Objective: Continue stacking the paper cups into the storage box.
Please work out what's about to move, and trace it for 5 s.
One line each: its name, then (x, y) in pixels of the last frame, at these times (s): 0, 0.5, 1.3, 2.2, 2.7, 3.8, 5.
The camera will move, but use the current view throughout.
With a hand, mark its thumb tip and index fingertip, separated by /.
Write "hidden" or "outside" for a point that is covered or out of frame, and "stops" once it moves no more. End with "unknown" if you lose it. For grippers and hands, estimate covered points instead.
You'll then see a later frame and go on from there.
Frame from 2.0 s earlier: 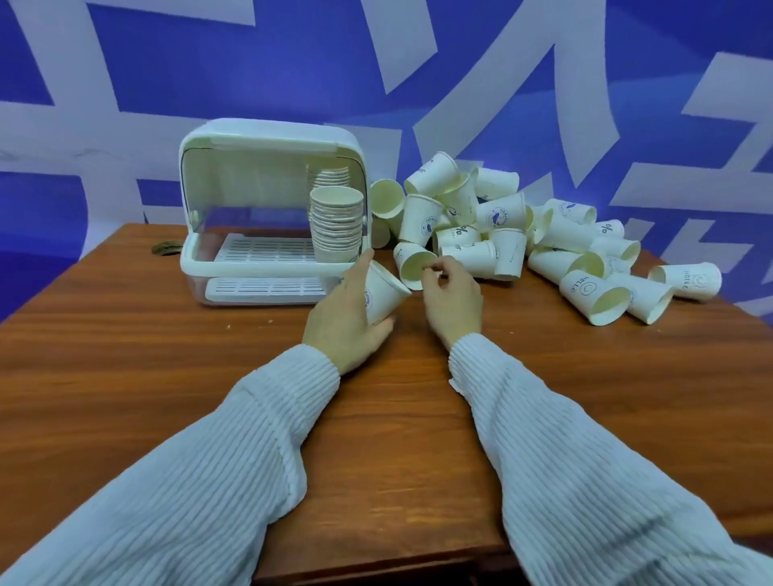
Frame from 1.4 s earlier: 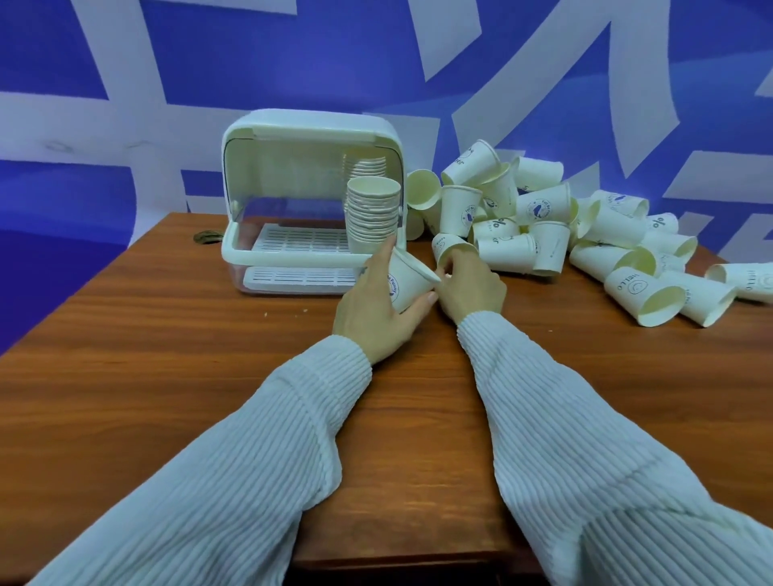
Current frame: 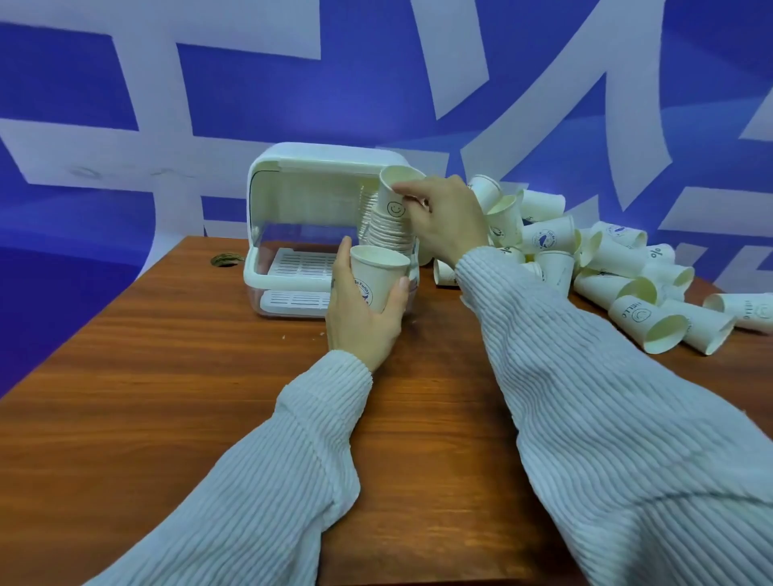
white paper cup with blue logo: (377, 277) (355, 209) (377, 170) (400, 220) (398, 211) hidden hidden
white paper cup with smiley: (397, 193) (397, 202) (397, 215) hidden hidden hidden hidden
white paper cup with Beer print: (520, 279) (520, 279) (520, 279) (520, 279) (520, 279) (510, 298) (462, 300)
left hand: (404, 278)/(344, 236) (385, 207)/(316, 175) (396, 171)/(362, 142) (406, 211)/(382, 188) (454, 316)/(453, 279) (451, 325)/(449, 294) (468, 329)/(447, 267)
right hand: (411, 196)/(392, 186) (393, 227)/(387, 236) (416, 250)/(407, 239) (449, 273)/(446, 255) (472, 270)/(467, 259) (541, 304)/(549, 281) (496, 279)/(506, 270)

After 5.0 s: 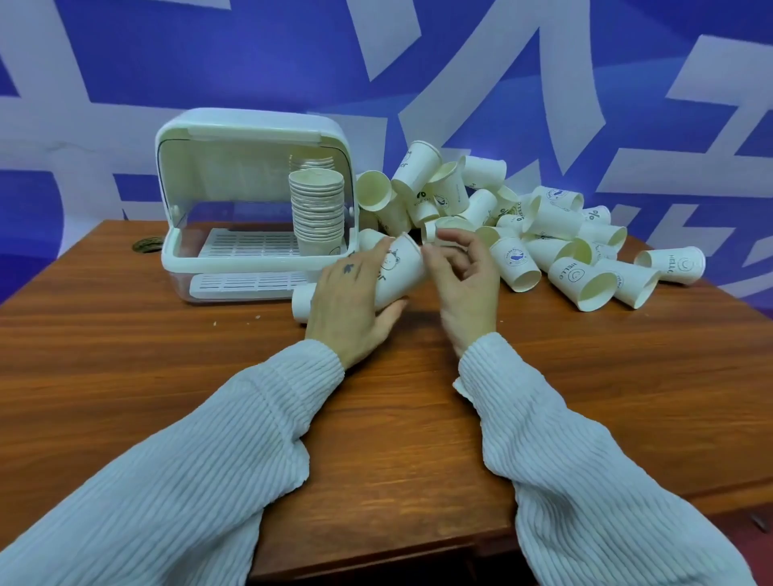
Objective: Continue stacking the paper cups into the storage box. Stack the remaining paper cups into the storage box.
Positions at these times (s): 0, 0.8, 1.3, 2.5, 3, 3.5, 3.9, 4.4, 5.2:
white paper cup with Beer print: (394, 271) (268, 226) (257, 227) (292, 126) (302, 169) hidden hidden hidden hidden
white paper cup with black lettering: (449, 232) (363, 140) (315, 139) (320, 182) hidden hidden hidden hidden hidden
tall stack of paper cups: (318, 213) (318, 213) (318, 213) (318, 213) (309, 212) (254, 197) (261, 201) (263, 200) (266, 204)
white paper cup: (372, 240) (372, 240) (372, 240) (372, 240) (372, 240) (372, 240) (372, 240) (372, 240) (408, 281)
left hand: (406, 300)/(381, 238) (310, 236)/(252, 209) (305, 237)/(248, 213) (318, 152)/(276, 88) (325, 193)/(293, 161) (276, 207)/(210, 146) (281, 196)/(223, 165) (272, 193)/(244, 162) (418, 305)/(395, 241)
right hand: (428, 247)/(437, 237) (395, 167)/(393, 161) (349, 150)/(341, 146) (313, 188)/(330, 170) (330, 201)/(331, 149) (287, 227)/(300, 180) (287, 236)/(290, 197) (396, 229)/(389, 203) (455, 250)/(452, 230)

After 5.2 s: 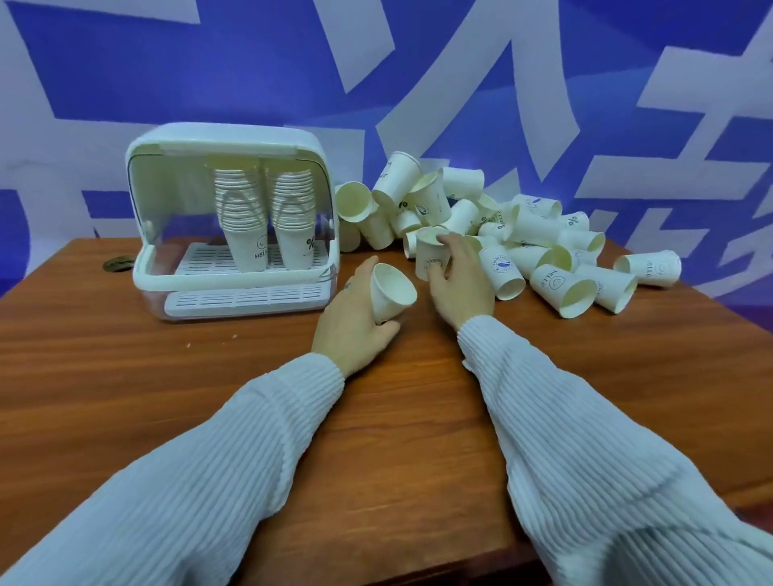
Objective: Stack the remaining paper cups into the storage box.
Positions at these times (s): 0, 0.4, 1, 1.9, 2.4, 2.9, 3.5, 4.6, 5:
white paper cup: (389, 294) (371, 282) (268, 273) (313, 253) (300, 254) stops
white paper cup with blue logo: (431, 253) (426, 235) hidden hidden hidden hidden hidden hidden hidden
white paper cup with blue logo: (502, 272) (502, 272) (502, 272) (502, 272) (502, 272) (497, 269) (489, 265) (408, 307) (342, 275)
white HELLO smiley paper cup: (563, 290) (563, 290) (563, 290) (563, 290) (563, 290) (563, 290) (563, 290) (543, 283) (390, 218)
left hand: (400, 318)/(374, 254) (401, 293)/(347, 245) (300, 278)/(236, 261) (327, 239)/(303, 254) (399, 284)/(386, 244) (445, 334)/(440, 295) (439, 325)/(429, 293) (426, 296)/(382, 263) (368, 269)/(312, 237)
right hand: (436, 261)/(433, 241) (440, 237)/(436, 234) (313, 256)/(305, 259) (351, 276)/(358, 248) (480, 272)/(484, 248) (496, 294)/(513, 268) (466, 272)/(492, 269) (552, 292)/(542, 278) (419, 228)/(423, 213)

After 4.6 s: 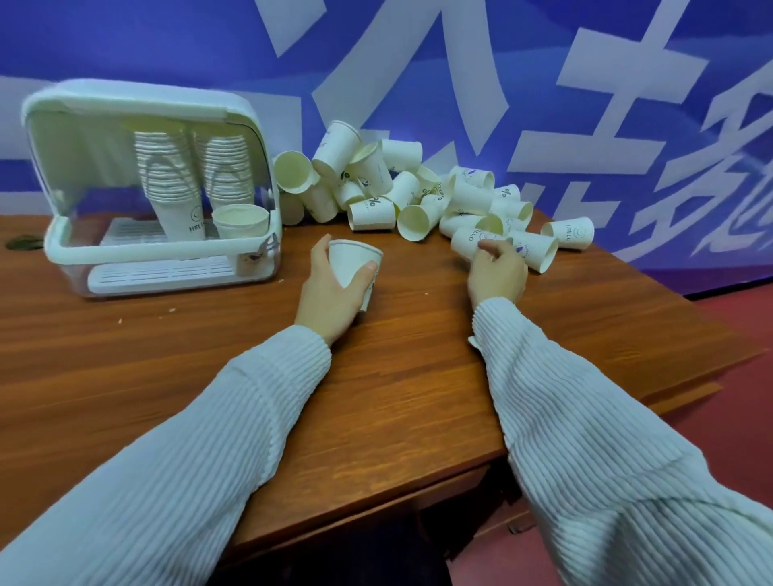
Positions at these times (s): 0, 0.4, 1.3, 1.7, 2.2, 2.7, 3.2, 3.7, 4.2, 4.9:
white paper cup with blue logo: (353, 271) (281, 238) (178, 154) (241, 190) (238, 198) (236, 207) (236, 207) (236, 207) hidden hidden
white HELLO smiley paper cup: (478, 246) (328, 181) (238, 218) hidden hidden hidden hidden hidden hidden hidden
white paper cup with dark print: (336, 149) (336, 149) (336, 149) (336, 149) (336, 149) (332, 145) (305, 227) (291, 253) (262, 240) (223, 248)
white paper cup with blue logo: (295, 173) (295, 173) (295, 173) (295, 173) (295, 173) (295, 173) (295, 173) (295, 171) (270, 125) (231, 187)
left hand: (369, 259)/(326, 230) (309, 231)/(250, 201) (208, 155)/(147, 129) (259, 199)/(224, 168) (269, 205)/(258, 183) (330, 261)/(326, 232) (325, 257)/(276, 193) (311, 261)/(270, 221) (285, 240)/(219, 197) (245, 241)/(176, 212)
right hand: (485, 253)/(476, 241) (358, 191)/(361, 176) (270, 209)/(257, 173) (304, 220)/(298, 187) (341, 210)/(340, 187) (343, 149)/(351, 117) (327, 229)/(325, 233) (302, 192)/(297, 171) (312, 122)/(302, 115) (259, 169)/(251, 172)

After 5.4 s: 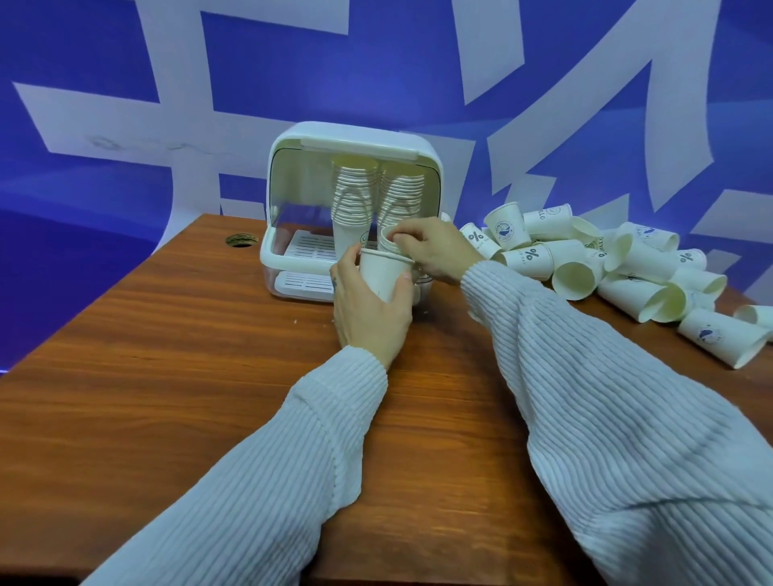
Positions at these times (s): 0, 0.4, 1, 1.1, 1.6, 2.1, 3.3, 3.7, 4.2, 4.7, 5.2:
white paper cup with dark print: (383, 275) (368, 252) (410, 225) (408, 231) (413, 235) (413, 235) hidden hidden hidden hidden hidden
white HELLO smiley paper cup: (454, 262) (454, 262) (454, 262) (454, 262) (462, 264) (496, 320) (373, 272) (363, 270) (386, 184) (415, 234) (412, 230)
white paper cup: (566, 254) (566, 254) (566, 254) (566, 254) (566, 254) (566, 254) (442, 189) (400, 229) (410, 237) hidden hidden
white paper cup with percent sign: (528, 261) (528, 261) (528, 261) (528, 261) (528, 261) (528, 261) (528, 261) (528, 261) (528, 261) (528, 261) (539, 283)
left hand: (406, 273)/(357, 243) (392, 244)/(339, 213) (425, 224)/(394, 196) (424, 225)/(395, 223) (419, 249)/(401, 213) (489, 352)/(484, 277) (403, 271)/(343, 240) (391, 274)/(335, 244) (412, 200)/(359, 154) (420, 227)/(400, 216) (498, 343)/(500, 306)
right hand: (398, 235)/(384, 240) (409, 216)/(394, 215) (467, 215)/(458, 221) (480, 217)/(472, 221) (466, 274)/(474, 267) (534, 293)/(520, 295) (482, 179)/(480, 171) (426, 223)/(410, 222) (432, 225)/(417, 237) (487, 238)/(480, 225) (548, 299)/(564, 279)

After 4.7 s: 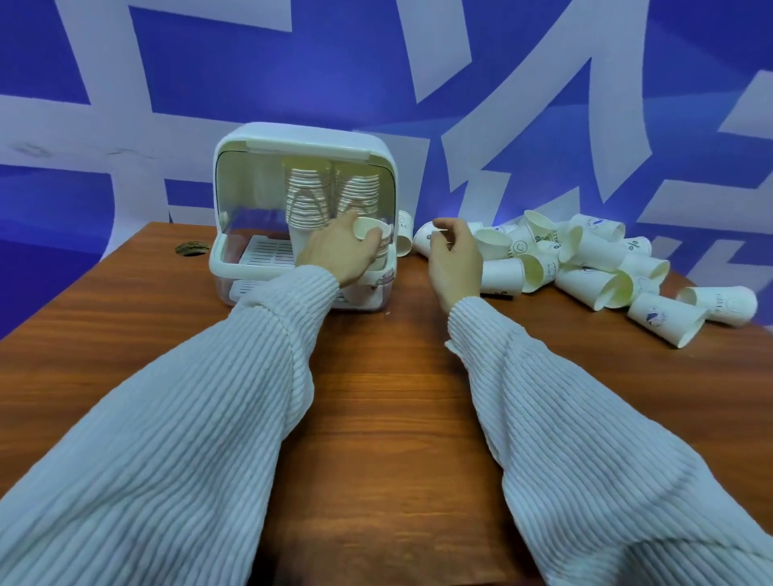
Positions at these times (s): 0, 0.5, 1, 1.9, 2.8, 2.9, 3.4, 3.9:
white paper cup with percent sign: (501, 277) (502, 278) (448, 318) (362, 269) (335, 179) (349, 176) (374, 228) (365, 224)
white paper cup with blue logo: (492, 244) (492, 244) (492, 244) (398, 176) (375, 228) (375, 228) hidden hidden
left hand: (375, 227)/(355, 217) (456, 339)/(457, 302) (446, 335)/(419, 272) (380, 278)/(317, 235) (370, 202)/(305, 156) (374, 196)/(319, 148) (376, 220)/(353, 206) (501, 334)/(486, 294)
right hand: (442, 235)/(435, 222) (506, 292)/(520, 271) (459, 279)/(450, 287) (424, 185)/(413, 184) (405, 250)/(430, 212) (413, 268)/(441, 231) (419, 268)/(437, 243) (510, 301)/(517, 279)

